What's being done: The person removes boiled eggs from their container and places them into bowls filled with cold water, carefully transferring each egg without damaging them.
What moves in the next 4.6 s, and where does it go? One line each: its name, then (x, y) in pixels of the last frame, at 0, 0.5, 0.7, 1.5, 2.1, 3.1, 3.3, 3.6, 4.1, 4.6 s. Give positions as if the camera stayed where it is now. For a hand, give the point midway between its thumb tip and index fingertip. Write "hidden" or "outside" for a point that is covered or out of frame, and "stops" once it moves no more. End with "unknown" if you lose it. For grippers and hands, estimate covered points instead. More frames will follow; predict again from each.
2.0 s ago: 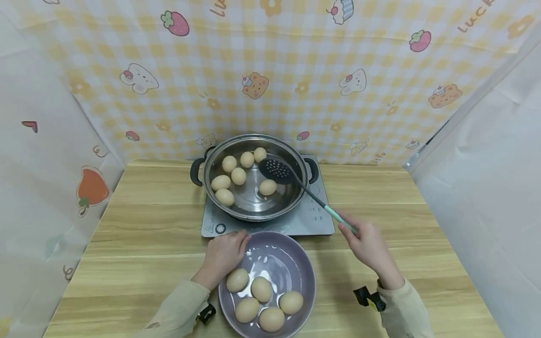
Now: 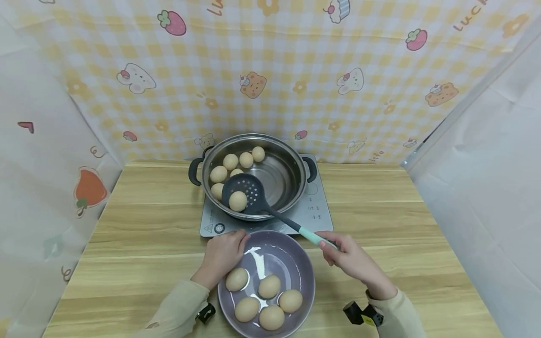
slotted spoon with mint handle: (277, 215) (288, 214) (296, 213) (316, 244) (327, 258) (311, 216) (301, 202) (279, 203) (266, 202) (258, 207)
brown egg: (238, 201) (259, 201) (267, 200) (282, 238) (275, 272) (264, 252) stops
right hand: (312, 242) (325, 241) (335, 243) (371, 274) (383, 283) (358, 251) (337, 239) (308, 235) (292, 233) (285, 239)

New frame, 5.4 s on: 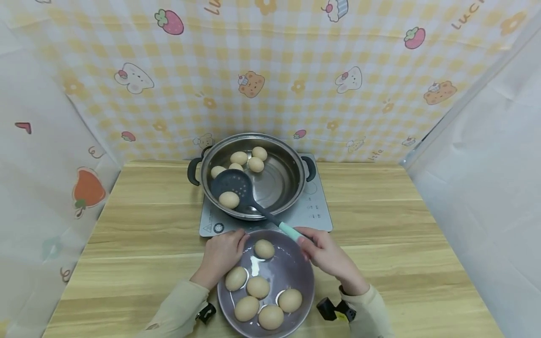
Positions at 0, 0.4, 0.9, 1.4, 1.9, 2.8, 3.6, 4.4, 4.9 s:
slotted spoon with mint handle: (260, 210) (272, 212) (295, 215) (323, 238) (329, 258) (328, 263) (302, 189) (273, 186) (286, 209)
brown egg: (229, 199) (239, 199) (257, 200) (281, 225) (284, 251) (289, 270) stops
brown egg: (236, 167) (236, 167) (236, 167) (236, 167) (236, 167) (236, 167) (236, 167) (238, 177) (240, 201)
right hand: (289, 237) (308, 237) (333, 247) (375, 274) (383, 288) (380, 291) (328, 219) (300, 213) (316, 234)

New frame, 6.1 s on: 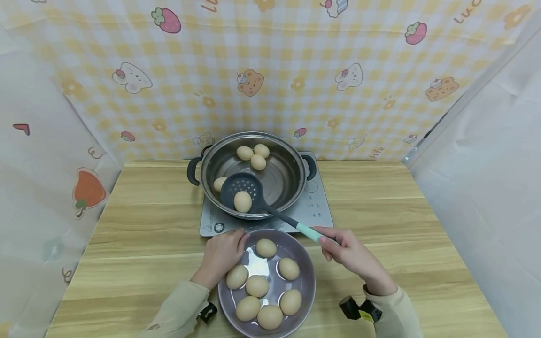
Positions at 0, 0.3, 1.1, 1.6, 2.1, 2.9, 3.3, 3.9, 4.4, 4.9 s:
slotted spoon with mint handle: (274, 212) (281, 213) (315, 222) (329, 254) (330, 271) (327, 241) (305, 198) (275, 194) (268, 196) (259, 206)
brown egg: (243, 201) (242, 201) (270, 210) (278, 247) (278, 273) (278, 285) stops
right hand: (311, 236) (319, 236) (364, 257) (388, 288) (385, 299) (385, 274) (339, 233) (302, 223) (294, 223) (287, 232)

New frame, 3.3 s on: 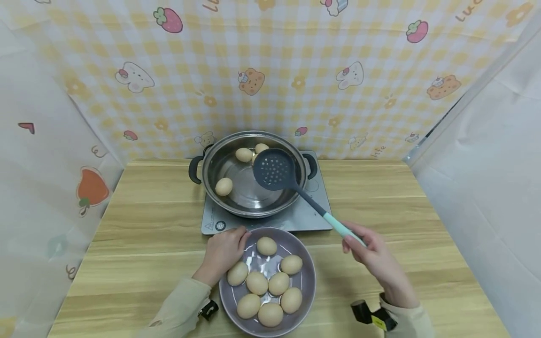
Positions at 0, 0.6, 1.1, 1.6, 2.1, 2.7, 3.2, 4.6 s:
slotted spoon with mint handle: (305, 196) (276, 193) (269, 195) (260, 204) (263, 211) (282, 212) (304, 212) (325, 255)
brown egg: (223, 187) (223, 187) (223, 187) (217, 190) (227, 197) (240, 197) (259, 198) (274, 256)
right hand: (339, 231) (302, 222) (294, 222) (287, 230) (295, 239) (321, 238) (353, 244) (378, 281)

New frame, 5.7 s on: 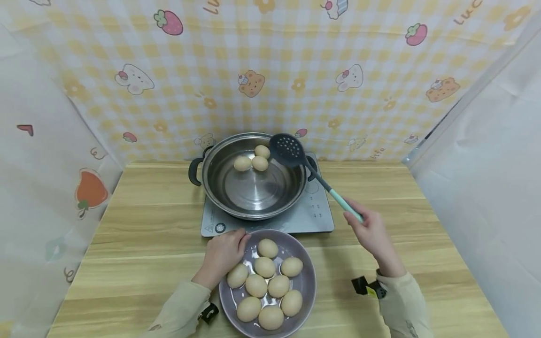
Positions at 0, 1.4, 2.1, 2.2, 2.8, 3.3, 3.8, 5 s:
slotted spoon with mint handle: (314, 174) (272, 213) (262, 209) (261, 209) (271, 213) (303, 222) (327, 257) (331, 237)
brown egg: (260, 163) (231, 201) (229, 199) (232, 203) (237, 198) (266, 204) (282, 241) (271, 268)
right hand: (341, 207) (304, 241) (294, 238) (293, 237) (309, 236) (349, 257) (382, 296) (377, 278)

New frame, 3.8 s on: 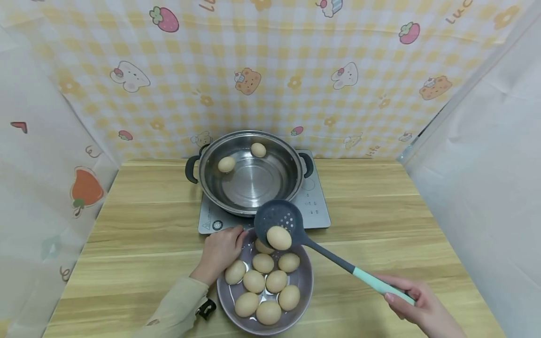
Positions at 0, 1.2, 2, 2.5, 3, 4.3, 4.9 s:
slotted spoon with mint handle: (324, 252) (327, 233) (268, 185) (255, 191) (248, 204) (292, 213) (324, 245)
brown egg: (279, 238) (269, 265) stops
brown egg: (226, 164) (226, 164) (226, 164) (214, 176) (218, 192) (270, 192) (287, 232)
right hand: (377, 289) (372, 272) (291, 216) (275, 219) (271, 237) (325, 243) (372, 284)

